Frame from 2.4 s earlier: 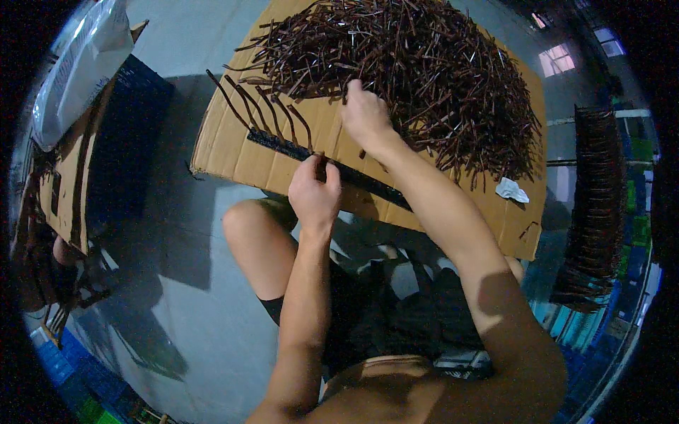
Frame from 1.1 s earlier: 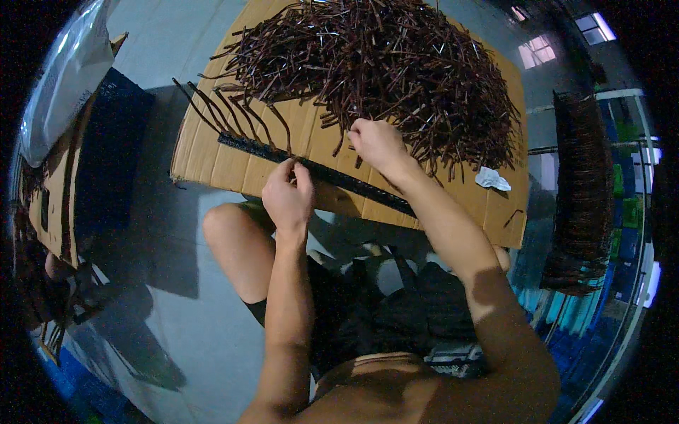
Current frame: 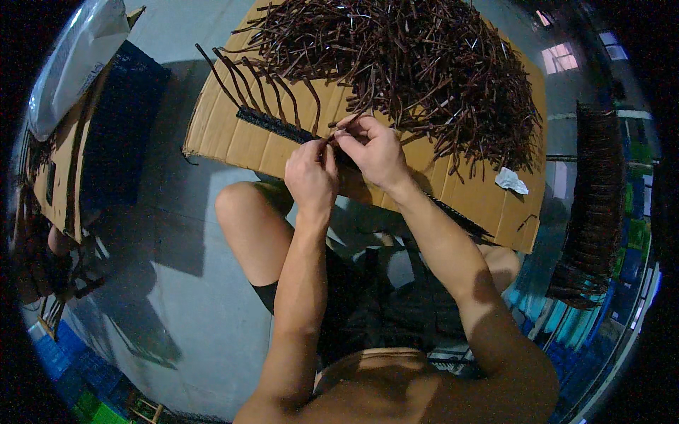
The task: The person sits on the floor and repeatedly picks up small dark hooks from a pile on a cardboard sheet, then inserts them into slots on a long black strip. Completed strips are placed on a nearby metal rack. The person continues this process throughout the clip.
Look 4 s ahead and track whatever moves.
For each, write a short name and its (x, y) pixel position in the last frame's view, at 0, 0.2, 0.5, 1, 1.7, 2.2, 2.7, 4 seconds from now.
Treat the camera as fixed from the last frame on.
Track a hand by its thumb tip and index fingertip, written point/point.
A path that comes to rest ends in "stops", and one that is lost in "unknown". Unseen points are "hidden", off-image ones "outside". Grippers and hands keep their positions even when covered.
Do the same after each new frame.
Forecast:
long black slotted strip: (345, 157) (347, 157) (340, 155) (334, 152) (338, 151) (332, 147) (333, 147) (321, 145)
small dark brown hook: (350, 122) (350, 121) (331, 119) (325, 110) (322, 108) (312, 106) (316, 103) hidden
small dark brown hook: hidden hidden hidden (357, 101) (354, 120) (327, 114) (333, 112) hidden
small dark brown hook: hidden hidden hidden hidden hidden (355, 105) (362, 110) (315, 104)
right hand: (339, 134)/(339, 128) (338, 136)/(338, 130) (337, 135)/(333, 128) (373, 102)/(366, 94) (341, 135)/(345, 126) (356, 111)/(348, 103) (360, 115)/(356, 109) (381, 83)/(388, 74)

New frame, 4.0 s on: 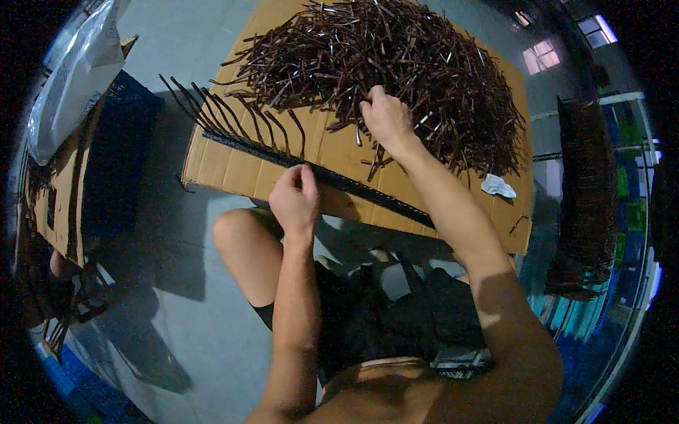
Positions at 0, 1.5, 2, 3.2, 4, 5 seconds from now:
small dark brown hook: hidden hidden hidden (332, 150) (307, 133) hidden
small dark brown hook: hidden hidden hidden hidden (343, 140) (306, 132)
left hand: (307, 168)/(303, 168) (313, 170)/(308, 172) (322, 171)/(312, 167) (321, 171)/(312, 167) (322, 170)/(313, 166) (333, 175)/(323, 170)
right hand: (362, 106)/(368, 97) (319, 157)/(317, 148) (367, 119)/(357, 116) (330, 143)/(332, 146) (337, 142)/(337, 139) (344, 156)/(343, 151)

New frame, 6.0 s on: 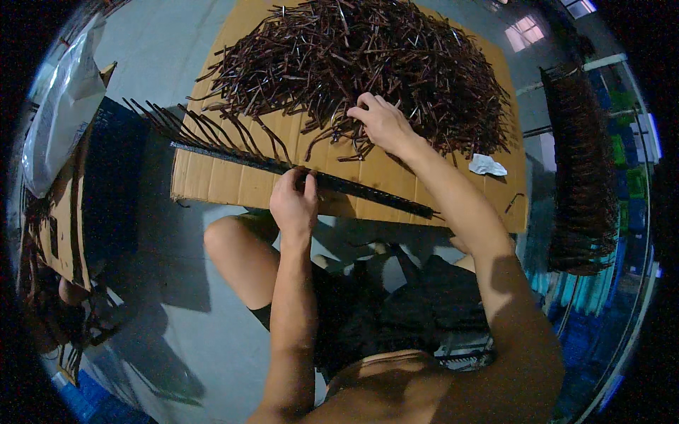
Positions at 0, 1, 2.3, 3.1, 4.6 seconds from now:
long black slotted strip: (297, 172) (285, 168) stops
small dark brown hook: hidden hidden (315, 128) (323, 145) (304, 142)
right hand: (370, 118)/(355, 114) (315, 150)/(317, 151) (329, 136)/(326, 128) (313, 163)/(316, 156) (330, 163)/(328, 156)

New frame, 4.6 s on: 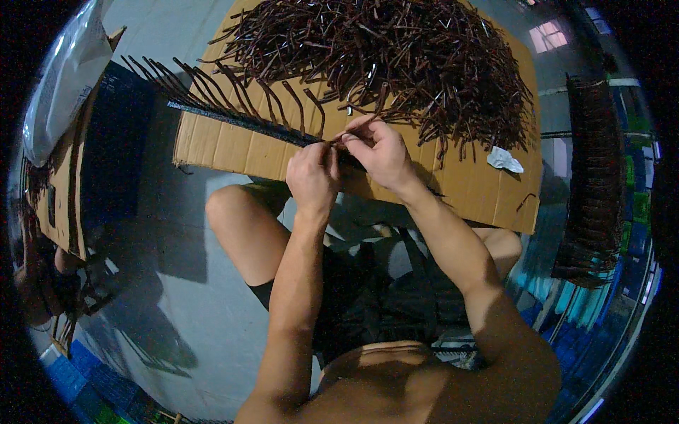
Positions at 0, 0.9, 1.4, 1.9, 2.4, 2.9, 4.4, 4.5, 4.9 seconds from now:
long black slotted strip: (297, 138) (296, 137) (280, 134) (278, 132) stops
small dark brown hook: (359, 126) (310, 111) (295, 108) (302, 107) (304, 107) (302, 104) hidden hidden hidden
small dark brown hook: hidden hidden (373, 97) (358, 96) (340, 118) (342, 117) (316, 111) stops
left hand: (333, 148)/(326, 147) (317, 142)/(311, 141) (313, 147)/(306, 145) (317, 143)/(307, 139) (315, 143)/(311, 142) (315, 143)/(311, 142) (329, 149)/(324, 147) stops
right hand: (347, 137)/(346, 130) (395, 111)/(388, 102) (376, 100)/(379, 92) (351, 93)/(357, 88) (327, 122)/(332, 123) (326, 125)/(328, 123) (338, 128)/(337, 128) (338, 129)/(337, 128) (327, 141)/(329, 136)

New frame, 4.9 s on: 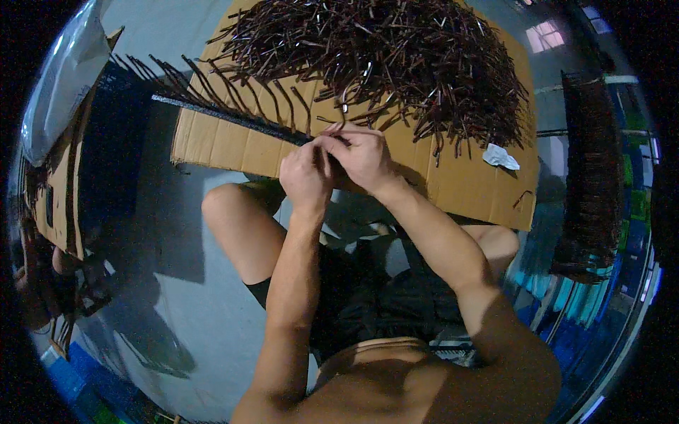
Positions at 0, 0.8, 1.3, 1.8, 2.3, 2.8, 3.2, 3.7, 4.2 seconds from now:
long black slotted strip: (269, 128) (268, 126) (263, 126) (265, 126) (262, 124) (261, 124) stops
small dark brown hook: (339, 125) (312, 111) (307, 113) hidden hidden hidden hidden hidden hidden
small dark brown hook: hidden (357, 111) (346, 118) (314, 114) (323, 112) (323, 111) (318, 113) hidden hidden
small dark brown hook: hidden hidden hidden (358, 110) (353, 116) (353, 122) (351, 123) (313, 111) (316, 108)
right hand: (322, 137)/(324, 133) (357, 117)/(356, 113) (331, 135)/(336, 130) (375, 104)/(367, 97) (347, 121)/(347, 108) (333, 132)/(337, 129) (327, 135)/(333, 134) (380, 103)/(375, 96) (363, 108)/(364, 98)

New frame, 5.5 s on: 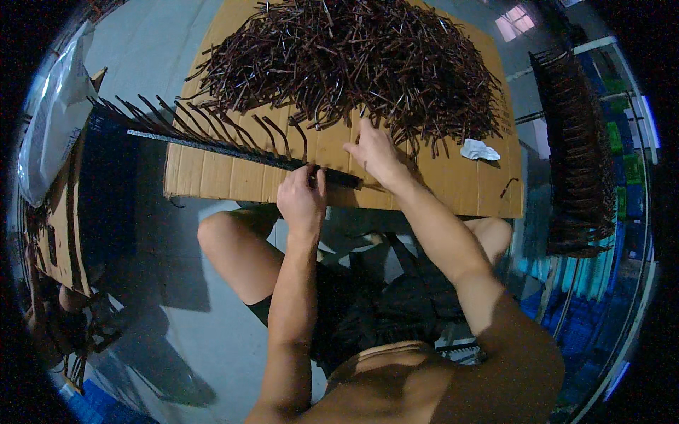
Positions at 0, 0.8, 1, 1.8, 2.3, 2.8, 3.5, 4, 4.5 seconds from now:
long black slotted strip: (242, 154) (237, 153) (239, 152) (229, 153) (231, 150) (229, 151) (225, 149) (226, 150) (218, 150)
small dark brown hook: hidden (348, 138) (349, 140) (303, 137) (308, 136) hidden hidden hidden hidden
small dark brown hook: hidden hidden hidden (347, 110) (343, 134) (310, 138) (305, 137) hidden hidden
small dark brown hook: hidden hidden hidden hidden hidden hidden (346, 137) (313, 142) (300, 141)
left hand: (320, 170)/(312, 169) (319, 170)/(315, 173) (320, 175)/(314, 170) (302, 168)/(298, 171) (316, 169)/(310, 168) (308, 167)/(303, 169) (317, 169)/(312, 169) stops
right hand: (349, 143)/(362, 132) (327, 162)/(327, 153) (329, 161)/(327, 153) (343, 110)/(347, 101) (328, 149)/(331, 144) (333, 144)/(331, 135) (329, 153)/(330, 149) (339, 152)/(338, 143) (376, 133)/(378, 129)

